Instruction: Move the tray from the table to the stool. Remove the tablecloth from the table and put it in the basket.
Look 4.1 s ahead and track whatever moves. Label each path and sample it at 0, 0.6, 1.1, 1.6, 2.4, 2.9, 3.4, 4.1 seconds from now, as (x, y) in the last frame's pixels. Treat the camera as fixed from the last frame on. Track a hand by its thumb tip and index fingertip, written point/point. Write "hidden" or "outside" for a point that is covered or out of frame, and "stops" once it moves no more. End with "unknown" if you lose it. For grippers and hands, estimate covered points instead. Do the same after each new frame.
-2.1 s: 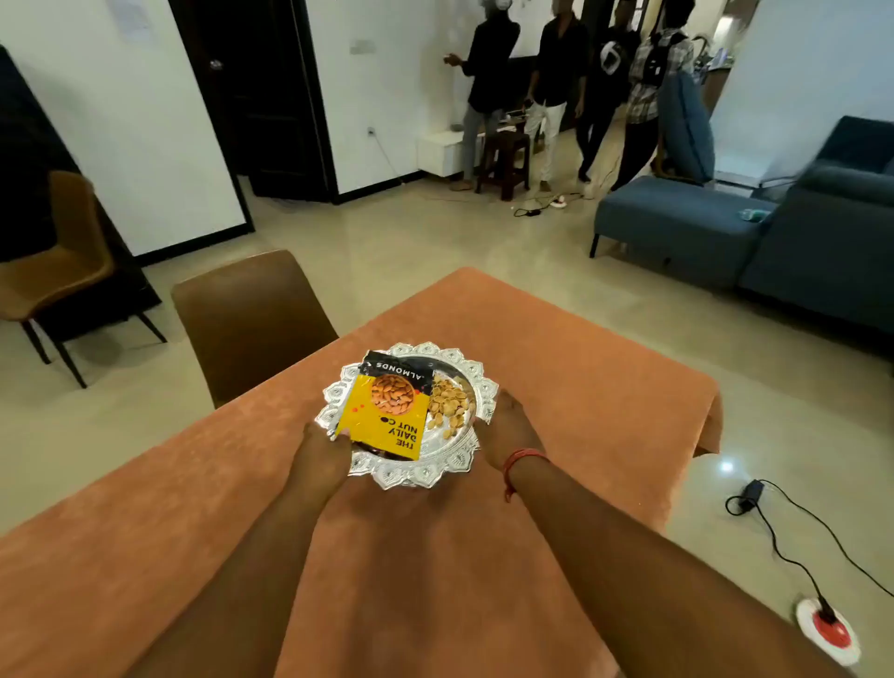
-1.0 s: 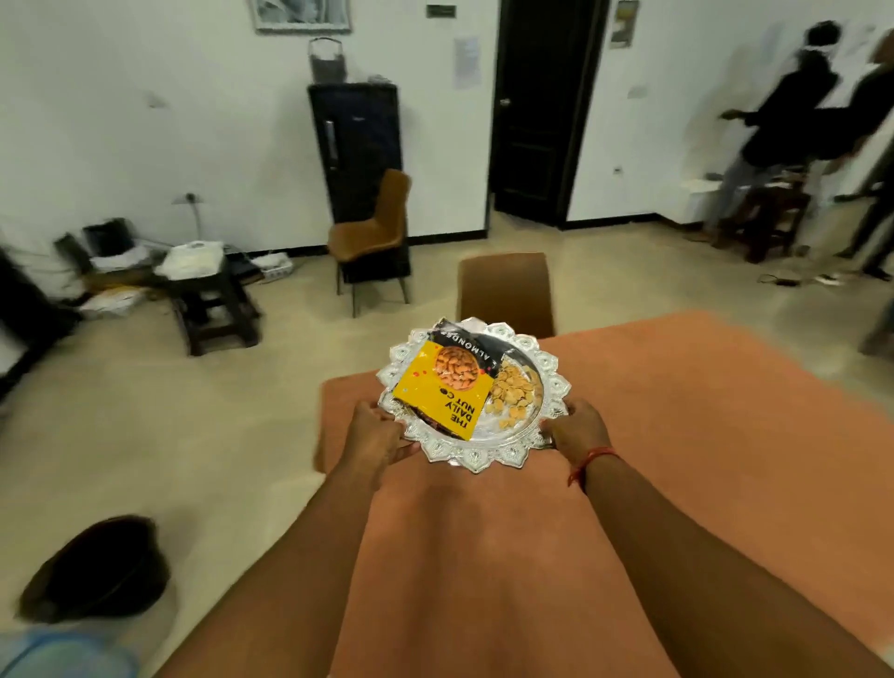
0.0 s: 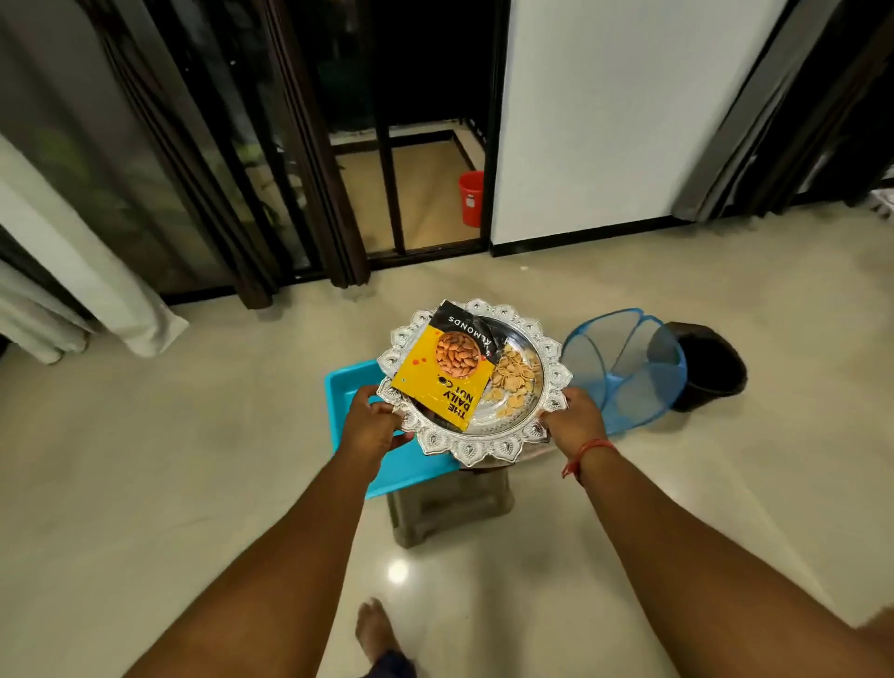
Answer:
ornate silver tray with almond packet and snacks: (474, 380) (353, 373) (360, 387) (363, 385) (354, 386) hidden hidden hidden
left hand: (403, 420)/(387, 390) (310, 431)/(300, 415) (322, 441)/(319, 439) (320, 425)/(302, 413) (511, 424)/(526, 372) outside outside outside
right hand: (537, 417)/(553, 395) (415, 405)/(427, 391) (413, 416)/(426, 401) (408, 417)/(434, 391) (554, 451)/(606, 429) outside outside outside

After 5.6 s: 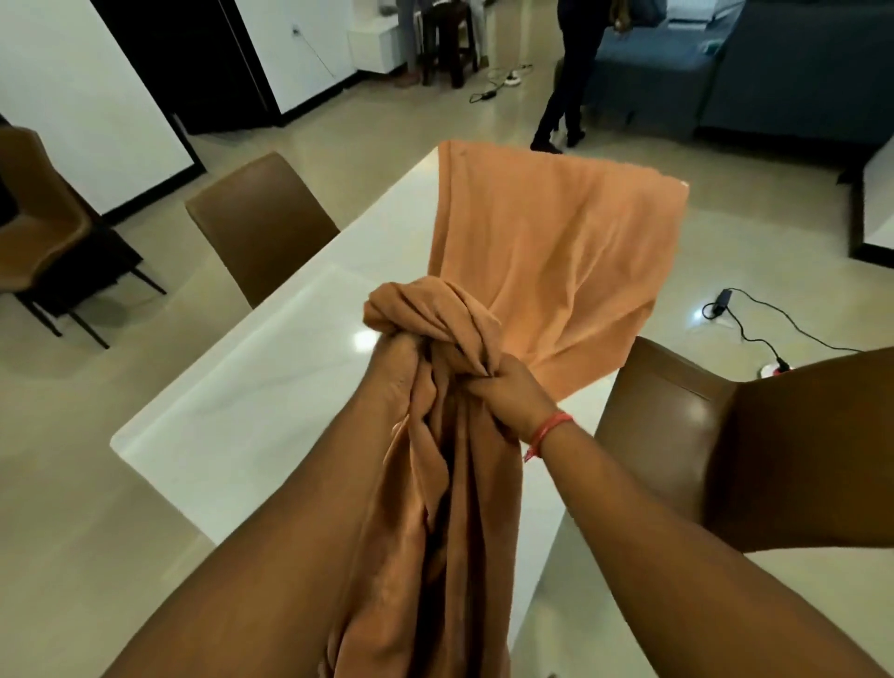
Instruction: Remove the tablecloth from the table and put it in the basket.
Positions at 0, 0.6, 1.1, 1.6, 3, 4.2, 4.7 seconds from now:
orange tablecloth: (482, 350) (435, 355) (442, 356) (446, 355) (318, 392) stops
left hand: (427, 321)/(439, 321) (435, 420)/(401, 356) (400, 338)/(419, 342) (407, 407)/(391, 394) (73, 520)/(48, 496) outside (59, 211)/(62, 203)
right hand: (464, 378)/(453, 365) (589, 480)/(560, 468) unknown

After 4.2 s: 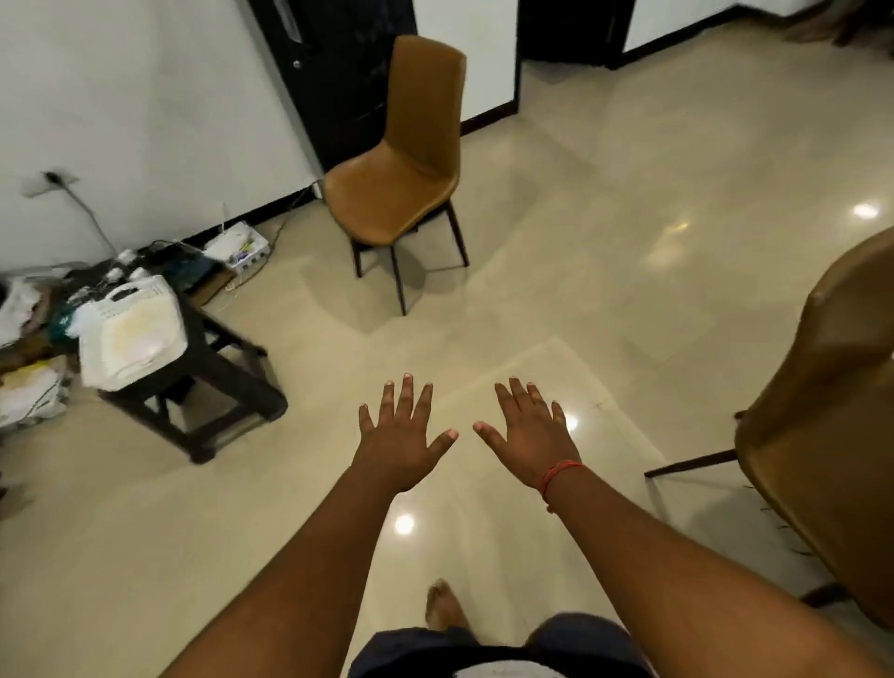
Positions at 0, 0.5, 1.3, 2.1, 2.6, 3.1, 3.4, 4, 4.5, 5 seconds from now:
left hand: (452, 428)/(425, 381) (580, 241)/(564, 216) (818, 93)/(823, 81) outside outside outside outside outside outside outside
right hand: (480, 420)/(501, 381) (602, 242)/(627, 231) (837, 102)/(874, 112) outside outside outside outside outside outside outside

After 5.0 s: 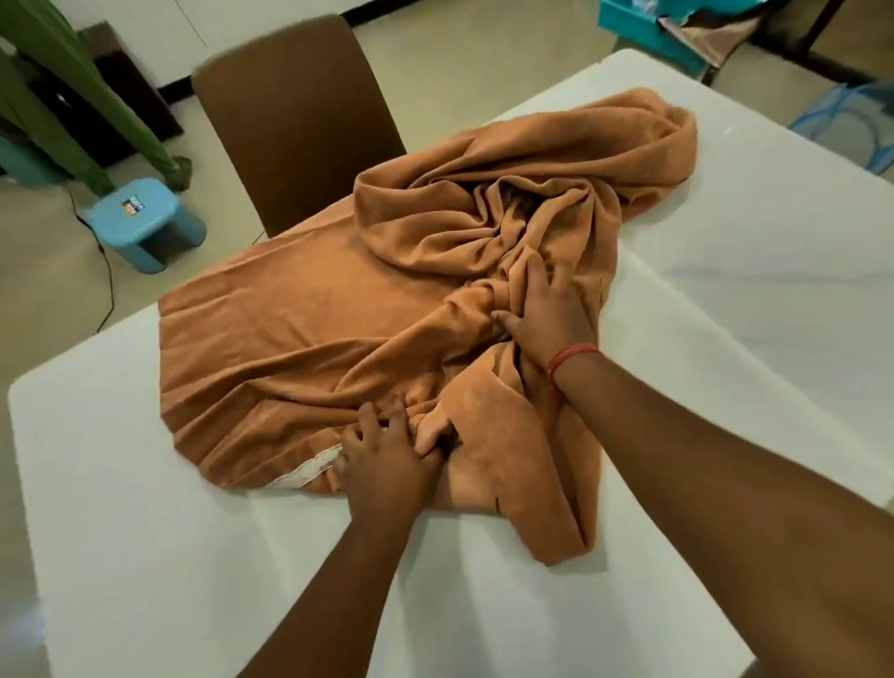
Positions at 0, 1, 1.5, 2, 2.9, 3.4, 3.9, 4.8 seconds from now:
orange tablecloth: (433, 308) (333, 569) (321, 626) outside (412, 594) outside outside hidden
left hand: (443, 435)/(394, 391) (320, 641)/(284, 541) unknown
right hand: (496, 308)/(533, 252) (356, 635)/(334, 618) unknown

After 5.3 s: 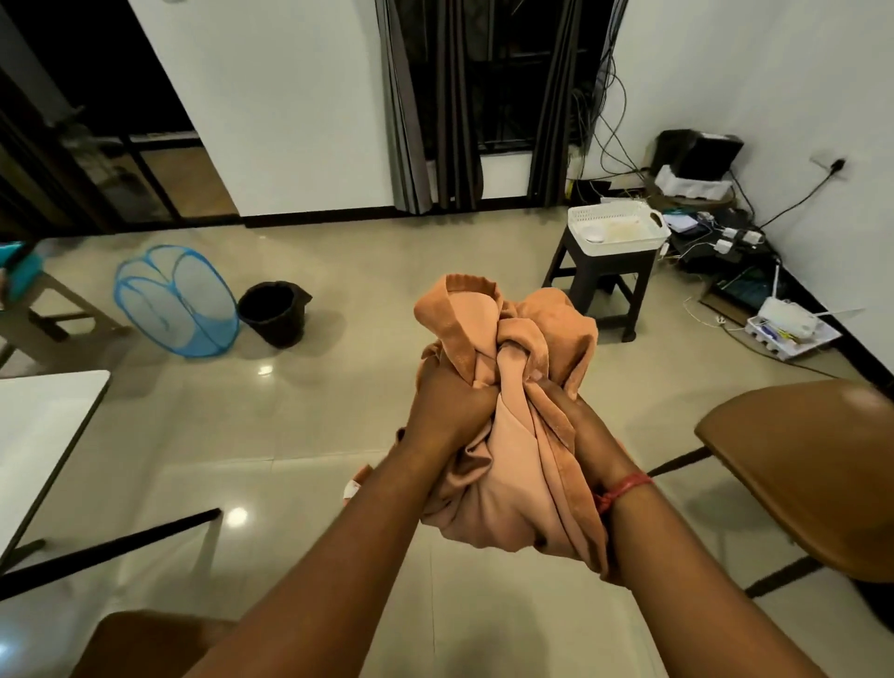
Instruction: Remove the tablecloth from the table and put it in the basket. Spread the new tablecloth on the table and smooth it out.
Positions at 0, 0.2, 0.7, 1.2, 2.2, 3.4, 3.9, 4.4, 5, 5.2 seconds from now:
orange tablecloth: (511, 417) (471, 354) (309, 276) (209, 248) (148, 268) (174, 297) (169, 293) (149, 276) (132, 287) (132, 287)
left hand: (515, 361)/(495, 341) (463, 289)/(449, 273) (272, 201)/(266, 204) (158, 179)/(151, 178) (84, 206)/(83, 214) (111, 253)/(116, 259) (98, 253)/(101, 260) (66, 231)/(64, 242) outside outside
right hand: (531, 369)/(515, 373) (475, 282)/(465, 293) (276, 187)/(277, 212) (151, 158)/(159, 176) (90, 197)/(86, 202) (167, 236)/(186, 247) (137, 250)/(143, 255) (87, 229)/(100, 237) outside outside

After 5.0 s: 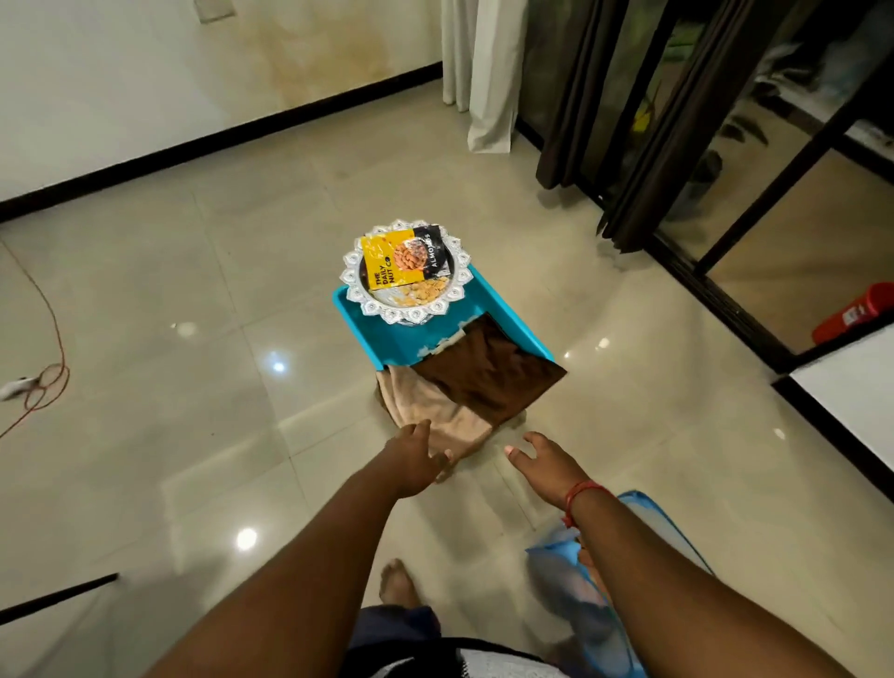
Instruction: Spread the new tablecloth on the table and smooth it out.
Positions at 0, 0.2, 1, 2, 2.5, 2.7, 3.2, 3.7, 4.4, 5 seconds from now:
brown and beige patterned tablecloth: (464, 389) (464, 389) (469, 388) (384, 380) (129, 589) outside hidden hidden hidden hidden
left hand: (450, 449)/(424, 416) (405, 425)/(387, 403) (425, 397)/(414, 404) unknown
right hand: (506, 446)/(524, 433) (471, 434)/(487, 423) (504, 398)/(500, 406) (377, 366)/(357, 361) (74, 593)/(53, 596) outside unknown

